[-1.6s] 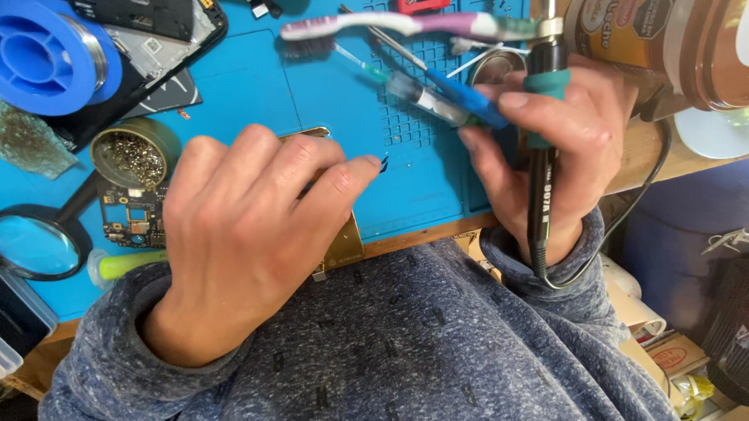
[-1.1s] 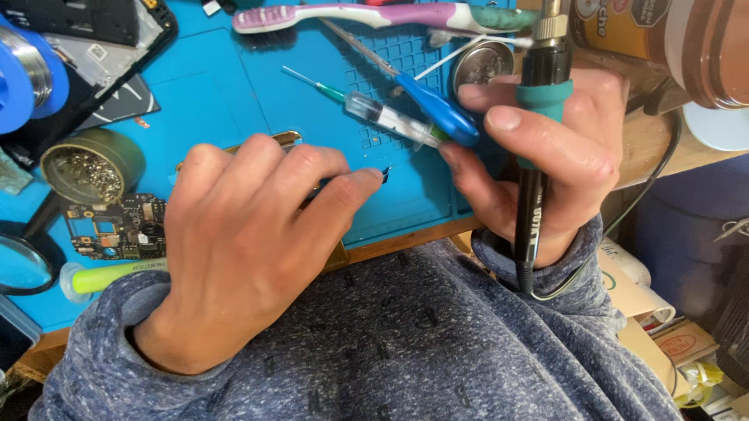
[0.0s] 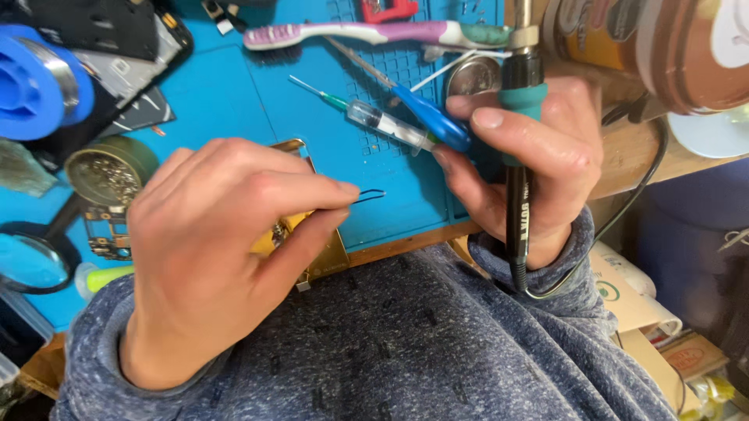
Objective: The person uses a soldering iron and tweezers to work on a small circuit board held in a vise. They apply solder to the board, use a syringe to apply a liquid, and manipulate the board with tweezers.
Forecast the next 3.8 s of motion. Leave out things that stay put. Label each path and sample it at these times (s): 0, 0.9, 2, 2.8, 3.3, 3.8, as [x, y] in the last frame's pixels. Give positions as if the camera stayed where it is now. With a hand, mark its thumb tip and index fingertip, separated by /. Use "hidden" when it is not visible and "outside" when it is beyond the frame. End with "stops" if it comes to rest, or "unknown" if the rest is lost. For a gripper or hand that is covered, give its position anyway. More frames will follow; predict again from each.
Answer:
soldering iron with teal grip: [523, 108] [520, 98] [521, 98] [526, 110] [540, 113] [548, 109]
black curved tweezers: [364, 195] [290, 247] [322, 247] [351, 161] [362, 173] [366, 170]
left hand: [343, 197]/[347, 195] [300, 249]/[320, 230] [302, 254]/[323, 233] [339, 165]/[329, 172] [331, 167]/[343, 186] [336, 174]/[352, 180]
right hand: [443, 150]/[485, 119] [442, 141]/[482, 112] [442, 143]/[486, 111] [446, 162]/[488, 128] [463, 181]/[506, 131] [468, 172]/[525, 133]

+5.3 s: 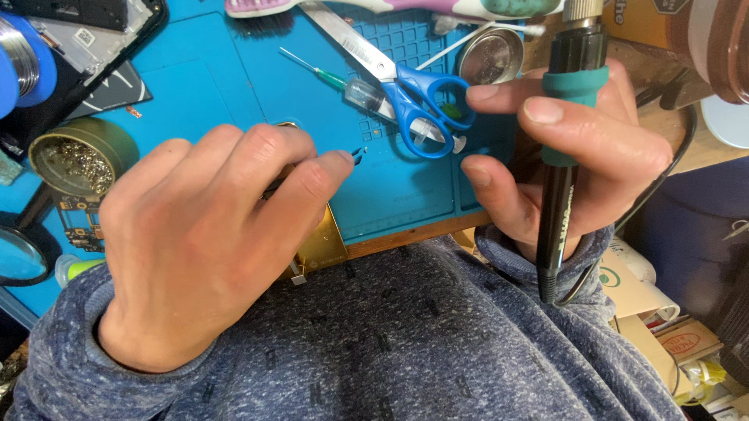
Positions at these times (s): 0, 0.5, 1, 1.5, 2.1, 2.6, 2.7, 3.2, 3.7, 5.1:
black curved tweezers: [356, 154] [360, 150] [353, 158] [359, 166] [348, 217] [331, 242] [334, 240] [296, 211] [257, 181] [131, 33]
left hand: [315, 163]/[342, 156] [330, 138]/[336, 163] [321, 148]/[326, 178] [308, 148]/[331, 185] [322, 167]/[340, 192] [285, 138]/[299, 201] [297, 136]/[308, 199] [287, 121]/[294, 171] [257, 78]/[234, 91] [343, 142]/[360, 163]
right hand: [479, 169]/[543, 114] [479, 167]/[538, 116] [481, 169]/[541, 117] [480, 168]/[537, 117] [480, 166]/[534, 113] [481, 175]/[549, 128] [483, 178]/[551, 131] [480, 174]/[548, 130] [482, 176]/[552, 134] [474, 170]/[539, 128]

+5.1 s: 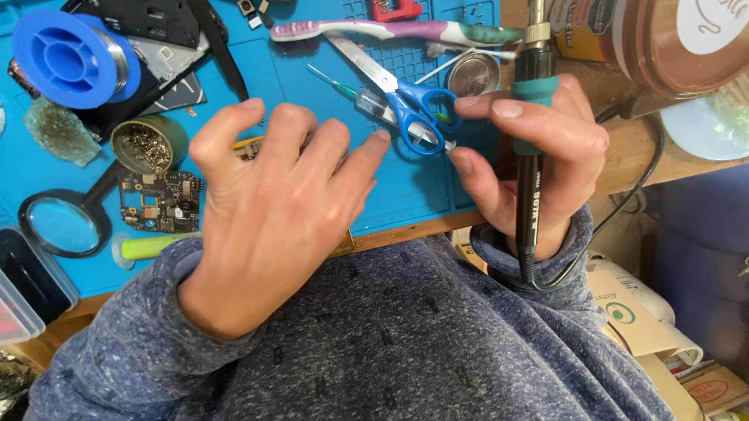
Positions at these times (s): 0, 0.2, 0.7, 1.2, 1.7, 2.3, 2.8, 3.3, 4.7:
soldering iron with teal grip: [535, 96] [537, 95] [535, 94] [516, 105] [491, 107] [500, 111] [522, 166] [551, 161] [548, 162]
clear syringe with green needle: [374, 106] [374, 106] [374, 106] [374, 106] [383, 110] [398, 116] [430, 166] [450, 163] [449, 158]
blue-handled scissors: [393, 88] [393, 88] [393, 88] [393, 88] [405, 70] stops
left hand: [356, 137]/[369, 154] [336, 138]/[342, 183] [326, 155]/[341, 200] [415, 246]/[355, 256] [430, 256]/[434, 266] [316, 84]/[342, 131] [404, 158]/[399, 142] [311, 147]/[302, 131] [317, 137]/[315, 148]
right hand: [461, 154]/[509, 114] [462, 153]/[509, 116] [461, 153]/[507, 114] [435, 158]/[481, 122] [437, 127]/[457, 119] [437, 140]/[470, 130] [447, 185]/[496, 195] [475, 182]/[528, 184] [481, 174]/[527, 186]

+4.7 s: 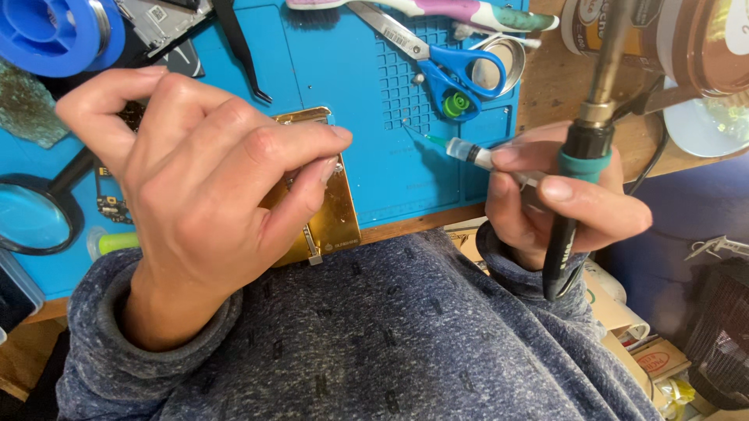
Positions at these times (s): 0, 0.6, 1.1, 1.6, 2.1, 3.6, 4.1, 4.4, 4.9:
soldering iron with teal grip: [584, 164] [597, 155] [579, 146] [578, 146] [575, 145] [576, 148] [578, 150] [580, 149] [590, 147]
clear syringe with green needle: [474, 154] [468, 154] [461, 147] stops
left hand: [341, 128]/[338, 140] [336, 126]/[340, 141] [339, 126]/[339, 142] [347, 141]/[343, 133] [347, 139]/[339, 134] [285, 160]/[269, 125] [289, 162]/[268, 122] stops
right hand: [507, 172]/[566, 188] [501, 172]/[558, 187] [500, 162]/[542, 179] [500, 164]/[538, 185] [496, 166]/[536, 189] [496, 173]/[529, 194] [502, 173]/[536, 193] [504, 170]/[538, 193] [506, 177]/[542, 197]

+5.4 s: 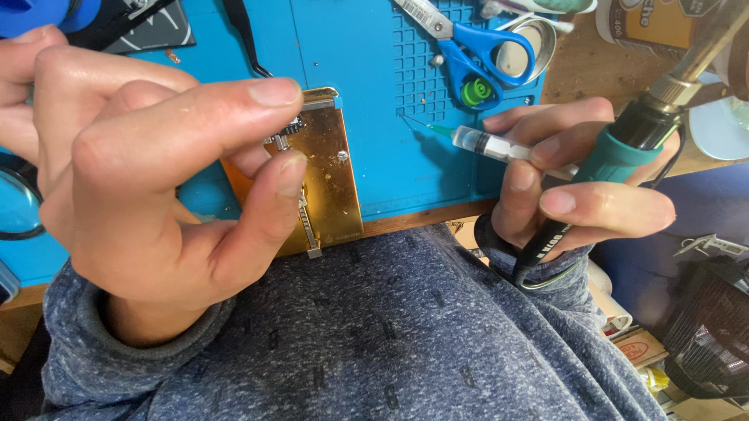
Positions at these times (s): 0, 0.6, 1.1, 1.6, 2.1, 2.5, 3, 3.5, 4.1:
soldering iron with teal grip: [627, 147] [633, 160] [554, 200] [570, 193] [539, 189] [543, 187] [558, 201] [572, 204] [594, 221]
clear syringe with green needle: [485, 144] [486, 149] [459, 162] [464, 168] [457, 176] [465, 169] [468, 162] [473, 155] [473, 155]
purple and white toothbrush: outside outside outside outside outside outside outside [567, 8] outside
white cotton swab: [529, 15] [529, 15] [529, 15] [529, 15] [529, 15] [529, 15] [529, 15] [534, 5] outside
left hand: [294, 149]/[275, 101] [314, 143]/[311, 86] [332, 122]/[328, 117] [338, 6]/outside [399, 17]/[399, 78] [398, 15]/[403, 76] outside/[444, 65] outside/[483, 36] outside/[477, 33]
right hand: [528, 174]/[567, 198] [528, 181]/[581, 207] [477, 190]/[508, 227] [493, 191]/[526, 219] [468, 189]/[504, 208] [471, 189]/[510, 205] [485, 214]/[524, 220] [502, 219]/[540, 226] [514, 234]/[560, 239]

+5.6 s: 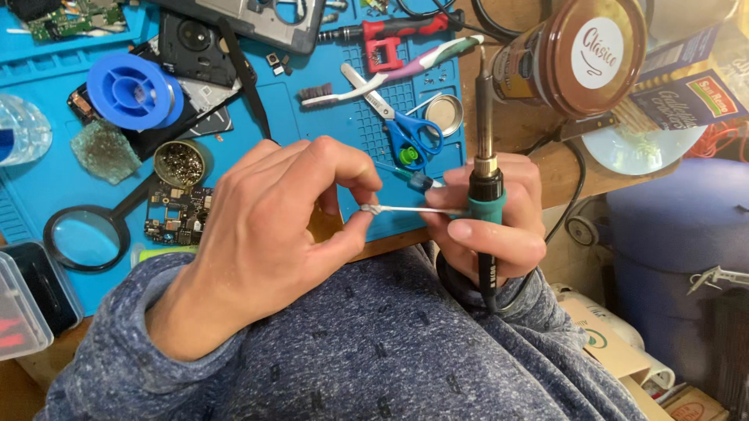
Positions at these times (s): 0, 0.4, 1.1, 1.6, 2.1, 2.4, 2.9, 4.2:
soldering iron with teal grip: [487, 203] [492, 207] [507, 191] [555, 179] [575, 165] [565, 155] [552, 149] [489, 152]
clear syringe with green needle: [426, 184] [426, 184] [426, 184] [447, 194] [443, 203] [433, 209] [335, 147] [253, 95]
white cotton swab: [412, 209] [408, 208] [428, 192] [464, 180] [480, 170] [477, 159] [477, 154] [436, 157]
left hand: [363, 210]/[367, 191] [364, 205]/[364, 173] [369, 162]/[365, 166] [415, 171]/[412, 182] [415, 161]/[398, 196] [387, 171]/[386, 197] [292, 126]/[288, 128] [247, 102]/[222, 98]
right hand: [435, 214]/[470, 231] [435, 218]/[477, 240] [444, 200]/[488, 212] [491, 186]/[549, 205] [519, 170]/[567, 195] [511, 160]/[564, 185] [503, 155]/[551, 176] [453, 173]/[490, 176]

